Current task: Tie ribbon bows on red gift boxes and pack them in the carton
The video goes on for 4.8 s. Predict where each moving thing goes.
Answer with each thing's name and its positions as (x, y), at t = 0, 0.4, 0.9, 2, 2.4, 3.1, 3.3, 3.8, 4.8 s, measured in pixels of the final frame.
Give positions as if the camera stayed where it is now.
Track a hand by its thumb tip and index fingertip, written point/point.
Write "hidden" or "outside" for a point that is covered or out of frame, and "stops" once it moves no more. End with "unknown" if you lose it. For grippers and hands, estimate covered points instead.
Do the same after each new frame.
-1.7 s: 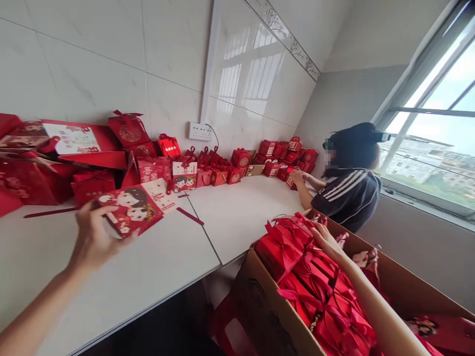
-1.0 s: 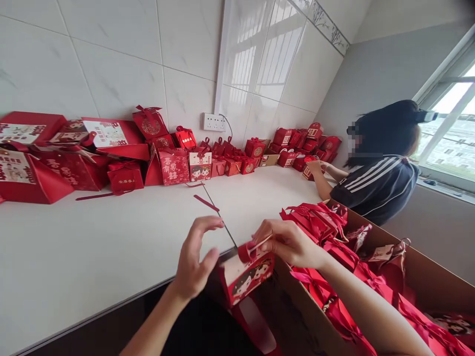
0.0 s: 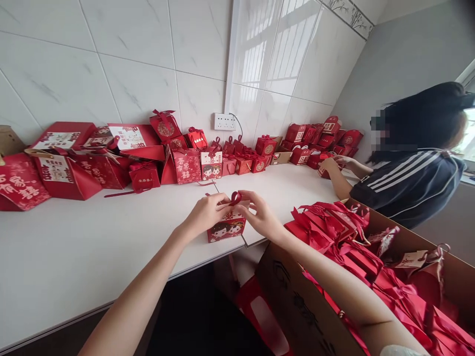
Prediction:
red gift box with cartoon couple: (226, 222) (230, 225) (230, 228) (231, 230) (230, 251) (218, 261) (220, 262) (222, 259) (278, 225)
left hand: (235, 208)/(232, 210) (236, 200)/(235, 205) (234, 198)/(232, 205) (233, 208)/(227, 203) (225, 211)/(216, 205) (203, 213)/(212, 206) (209, 215)/(215, 200) (211, 215)/(218, 202) (260, 240)/(248, 186)
right hand: (240, 203)/(237, 194) (240, 200)/(236, 195) (238, 207)/(240, 211) (237, 209)/(239, 212) (255, 195)/(246, 202) (219, 217)/(212, 209) (221, 215)/(216, 213) (223, 212)/(219, 215) (312, 212)/(306, 210)

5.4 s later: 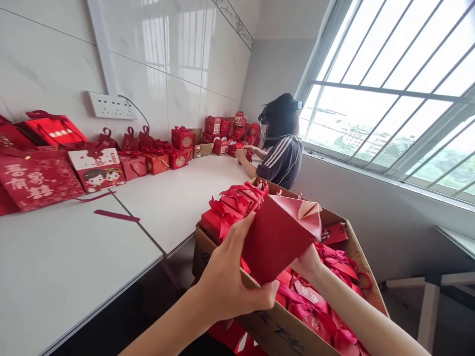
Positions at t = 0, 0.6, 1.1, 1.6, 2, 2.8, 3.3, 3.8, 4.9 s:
red gift box with cartoon couple: (281, 235) (321, 218) (321, 231) hidden hidden hidden hidden hidden hidden
red gift box with white picture panel and gold handle: hidden hidden hidden hidden hidden hidden outside (7, 260) (3, 262)
left hand: (262, 268)/(255, 212) (265, 285)/(270, 287) (205, 267)/(217, 266) outside outside outside outside (2, 249)/outside outside
right hand: (295, 234)/(287, 236) (325, 214)/(329, 213) unknown

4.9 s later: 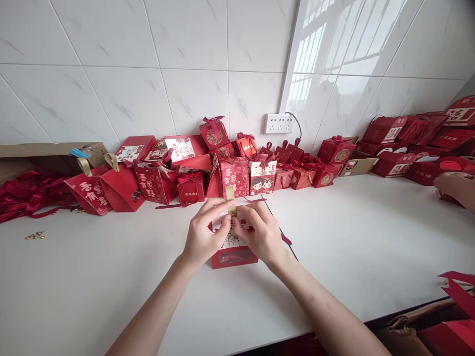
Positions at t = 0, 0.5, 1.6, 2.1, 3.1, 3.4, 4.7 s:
red gift box with white picture panel and gold handle: (234, 242) (233, 242) (234, 241) (234, 243) (235, 243) (235, 244) outside
left hand: (227, 214)/(237, 202) (226, 214)/(238, 201) (228, 213)/(235, 203) (228, 214)/(224, 204) (229, 214)/(222, 204) (227, 214)/(220, 207) unknown
right hand: (236, 217)/(235, 213) (237, 215)/(239, 216) (240, 214)/(235, 214) (235, 212)/(234, 209) (237, 213)/(234, 217) (238, 214)/(234, 215) outside/(389, 326)

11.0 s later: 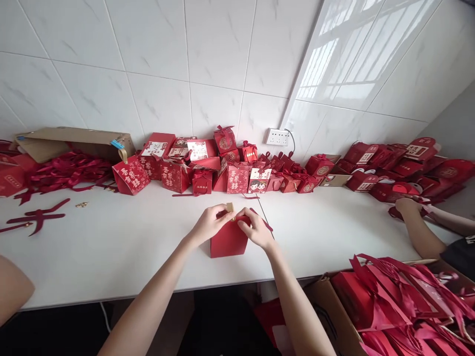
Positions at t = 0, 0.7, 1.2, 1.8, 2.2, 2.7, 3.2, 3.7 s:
plain red gift box with heart window: (229, 237) (237, 243) (236, 241) (236, 242) (236, 242) (240, 240) (291, 260) (344, 281)
left hand: (234, 211)/(232, 218) (239, 221)/(240, 215) (234, 225)/(246, 220) (234, 226)/(246, 220) (236, 223)/(244, 222) (227, 250)/(218, 222) (282, 279)/(271, 236) (329, 248)/(324, 240)
right hand: (240, 220)/(238, 222) (242, 229)/(241, 224) (244, 230)/(236, 221) (246, 232)/(242, 230) (245, 225)/(243, 228) (253, 235)/(250, 228) (297, 249)/(277, 244) (401, 321)/(356, 305)

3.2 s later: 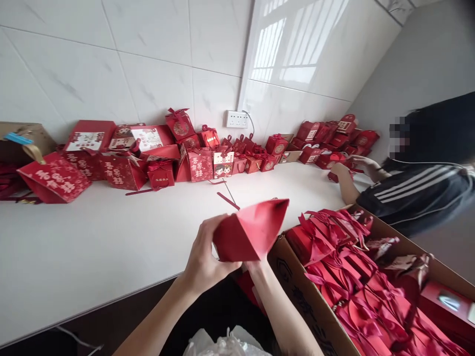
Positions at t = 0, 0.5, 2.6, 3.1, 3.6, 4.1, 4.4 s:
plain red gift box with heart window: (249, 231) (291, 237) hidden hidden hidden hidden hidden
red floral gift box with red handle: (124, 171) hidden (140, 205) (191, 235) (215, 225) (219, 226) (220, 226)
red triangular gift box with cream top: hidden hidden (124, 192) (147, 220) stops
left hand: (240, 249)/(225, 214) (275, 213)/(274, 208) (127, 204)/(126, 210) (172, 228)/(170, 223) (215, 235)/(219, 225) (217, 214)/(217, 215) (221, 205)/(216, 204)
right hand: (255, 221)/(239, 222) (324, 253)/(299, 253) (204, 251)/(203, 250) (199, 217)/(202, 215) (219, 215)/(221, 213) (216, 205)/(216, 206) (228, 213)/(225, 216)

